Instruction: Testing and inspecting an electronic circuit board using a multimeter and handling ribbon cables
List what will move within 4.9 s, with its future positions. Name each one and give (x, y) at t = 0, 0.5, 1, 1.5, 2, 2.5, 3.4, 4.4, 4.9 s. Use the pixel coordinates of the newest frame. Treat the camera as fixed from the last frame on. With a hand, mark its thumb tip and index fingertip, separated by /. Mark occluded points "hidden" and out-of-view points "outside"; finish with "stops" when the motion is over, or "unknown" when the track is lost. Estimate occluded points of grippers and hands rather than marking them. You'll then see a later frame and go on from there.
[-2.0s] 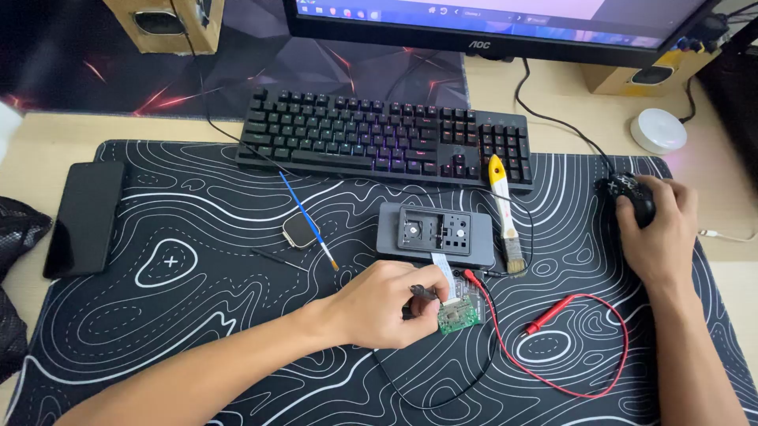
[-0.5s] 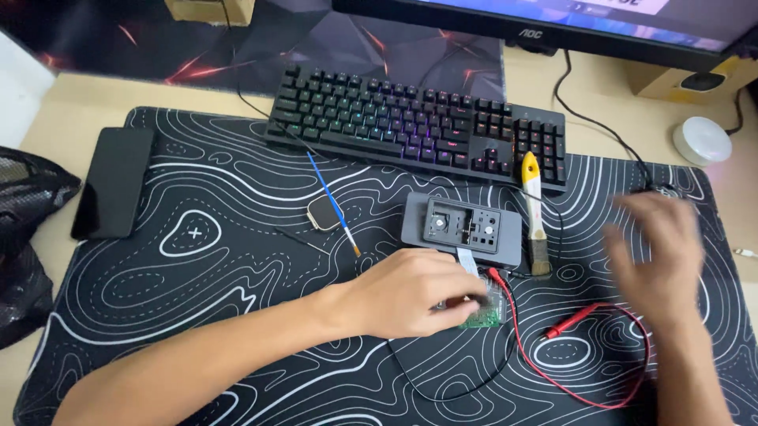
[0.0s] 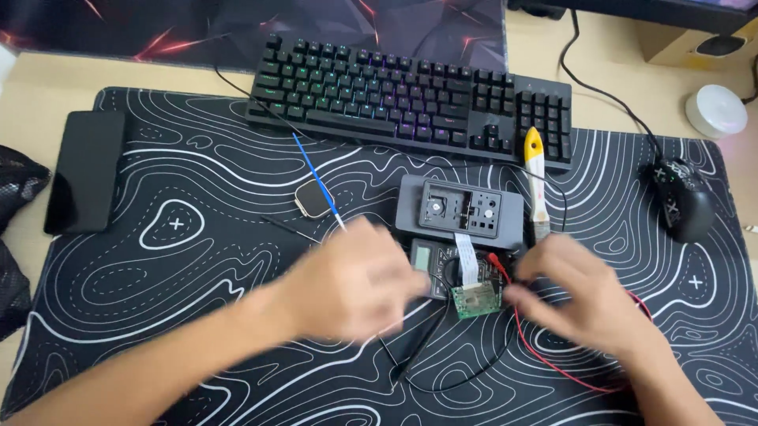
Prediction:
black LED digital clock: (459, 212) (459, 212) (459, 212) (459, 212) (459, 212) (459, 212) (459, 212) (467, 214) (488, 212)
green circuit board with ribbon cable: (476, 299) (476, 299) (476, 299) (491, 295) (486, 247) (470, 305) (484, 270) (521, 237) (513, 141)
thin black power cable: (554, 187) (554, 187) (581, 185) (594, 216) (595, 215) (605, 193) (579, 210) (601, 183) (556, 121)
left hand: (413, 293)/(411, 296) (385, 158)/(389, 166) (458, 238)/(448, 237) (462, 294)/(444, 306) (467, 264)/(485, 229) (451, 341)/(480, 295) (474, 255)/(485, 256) (436, 249)/(457, 173) (453, 165)/(452, 209)
right hand: (508, 296)/(522, 284) (540, 249)/(554, 238) (596, 214)/(600, 228) (599, 280)/(582, 272) (572, 282)/(571, 276) (545, 289)/(537, 274) (500, 284)/(496, 274) (564, 218)/(562, 218) (526, 134)/(516, 141)

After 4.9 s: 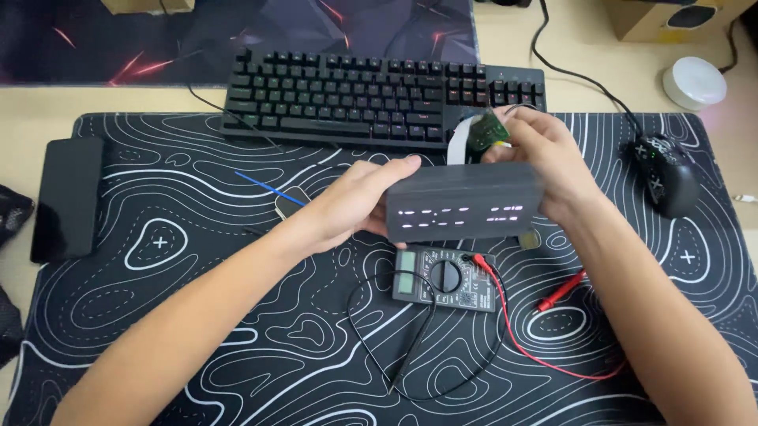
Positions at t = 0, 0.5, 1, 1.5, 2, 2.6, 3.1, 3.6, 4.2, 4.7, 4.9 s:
black LED digital clock: (462, 204) (452, 193) (448, 222) (456, 228) stops
green circuit board with ribbon cable: (487, 131) (480, 137) (479, 155) (465, 153) (457, 154) (471, 161) (469, 161) (468, 159) (472, 162) stops
thin black power cable: (523, 106) (537, 112) (542, 119) (539, 121) (497, 148) (509, 131) (502, 116) (502, 113) (512, 120) (497, 116) (505, 129)
left hand: (423, 159)/(430, 203) (399, 159)/(415, 201) (400, 174)/(404, 203) (470, 169)/(452, 133) (462, 184)/(461, 138) (461, 162)/(443, 161) (462, 166)/(449, 174) (457, 166)/(457, 158) (460, 168)/(469, 170) (456, 157)/(466, 174) (457, 153)/(456, 187)
right hand: (497, 123)/(489, 131) (510, 131)/(502, 150) (496, 135)/(482, 143) (492, 138)/(482, 145) (538, 184)/(517, 173) (483, 184)/(483, 164) (484, 169)/(486, 163) (476, 177)/(484, 161) (478, 176)/(485, 176) stops

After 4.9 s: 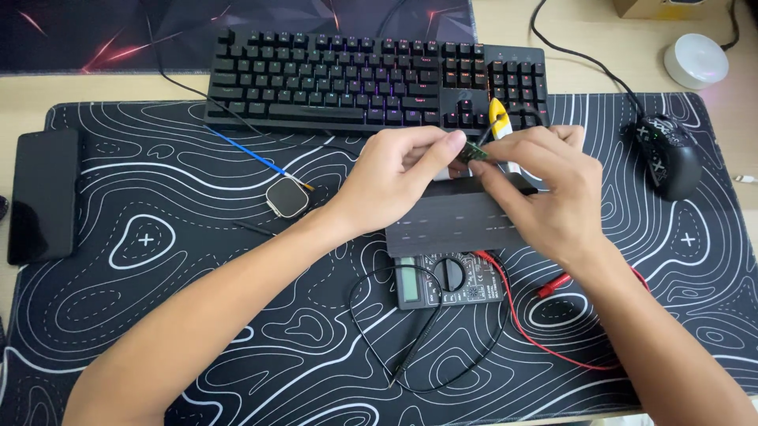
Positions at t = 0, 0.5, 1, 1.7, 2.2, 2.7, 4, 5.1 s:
red multimeter probe: (554, 284) (554, 284) (560, 259) (674, 134) (702, 126) (558, 180) (550, 184) (541, 139)
thin black power cable: (515, 112) (564, 104) stops
left hand: (459, 139)/(458, 175) (464, 158)/(468, 145) (465, 172)/(466, 136) (469, 180)/(468, 132) (468, 182)/(468, 127) (471, 183)/(473, 134) (462, 150)/(458, 142) (453, 141)/(478, 169)
right hand: (474, 162)/(486, 158) (583, 223)/(572, 238) (576, 257)/(563, 265) (668, 161)/(665, 154) (706, 124)/(683, 127) (529, 183)/(523, 172) (533, 186)/(526, 174) (516, 166)/(506, 147)

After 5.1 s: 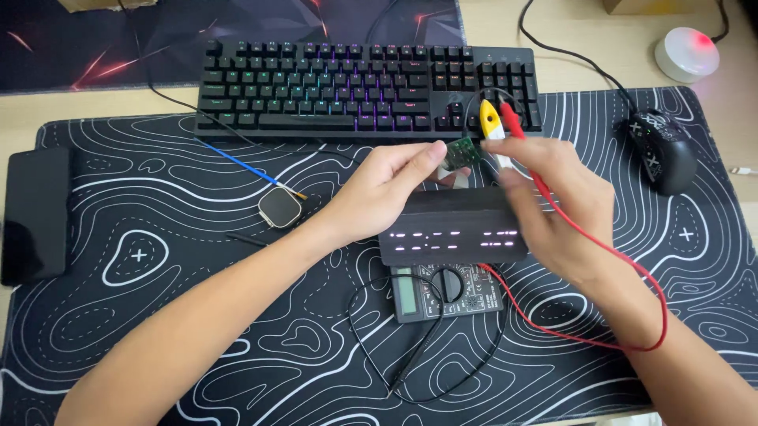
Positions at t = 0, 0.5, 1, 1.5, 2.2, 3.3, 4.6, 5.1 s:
green circuit board with ribbon cable: (462, 153) (488, 141) (483, 139) (473, 126) (461, 124) (457, 122) stops
red multimeter probe: (523, 144) (533, 117) (508, 112) (498, 99) (523, 128) (506, 148) (508, 149) (539, 150)
left hand: (440, 147)/(468, 173) (453, 193)/(460, 187) (475, 169)/(473, 177) (468, 151)/(478, 164) (440, 132)/(468, 144) (436, 131)/(459, 148) (432, 130)/(427, 166) (431, 131)/(455, 146)
right hand: (506, 168)/(494, 151) (505, 144)/(505, 134) (496, 125)/(476, 123) (479, 111)/(454, 106) (505, 123)/(503, 126) (497, 150)/(498, 139) (483, 145)/(479, 137) (514, 130)/(507, 135)

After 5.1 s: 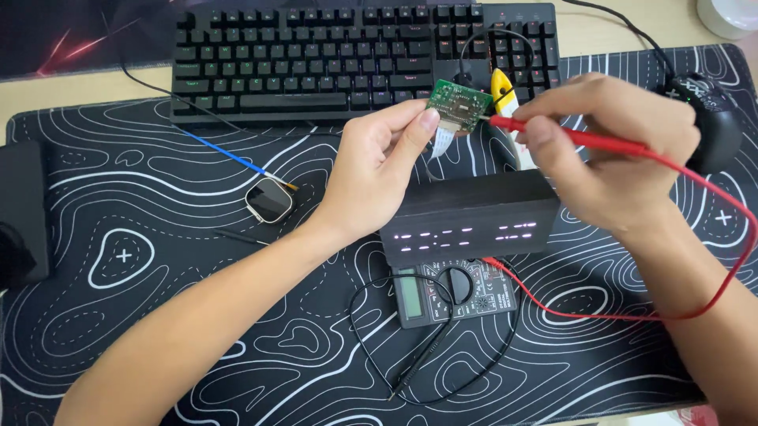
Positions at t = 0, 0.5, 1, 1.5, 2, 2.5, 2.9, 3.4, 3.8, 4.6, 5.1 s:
red multimeter probe: (563, 135) (544, 129) (530, 126) stops
left hand: (432, 115)/(461, 131) (428, 114)/(458, 133) (429, 111)/(470, 118) (429, 111)/(439, 153) (428, 111)/(468, 108) (429, 108)/(468, 116) (426, 109)/(468, 114) (423, 107)/(466, 117) (426, 110)/(456, 128) (426, 109)/(456, 131) (426, 109)/(454, 135)
right hand: (532, 111)/(523, 117) (510, 114)/(508, 111) (499, 119)/(492, 110) stops

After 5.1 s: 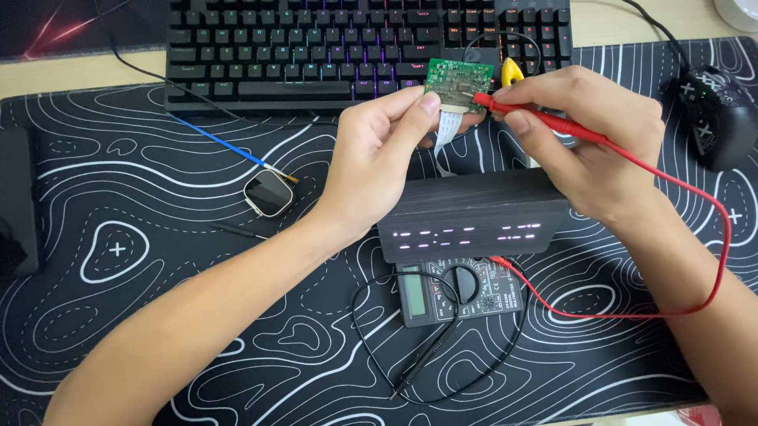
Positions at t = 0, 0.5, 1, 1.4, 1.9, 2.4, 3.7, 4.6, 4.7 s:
left hand: (434, 98)/(463, 126) (434, 96)/(474, 99) (436, 97)/(472, 107) (430, 99)/(465, 113) (430, 98)/(466, 91) (432, 102)/(466, 80) (440, 106)/(429, 151) (440, 109)/(424, 152) (441, 108)/(423, 153)

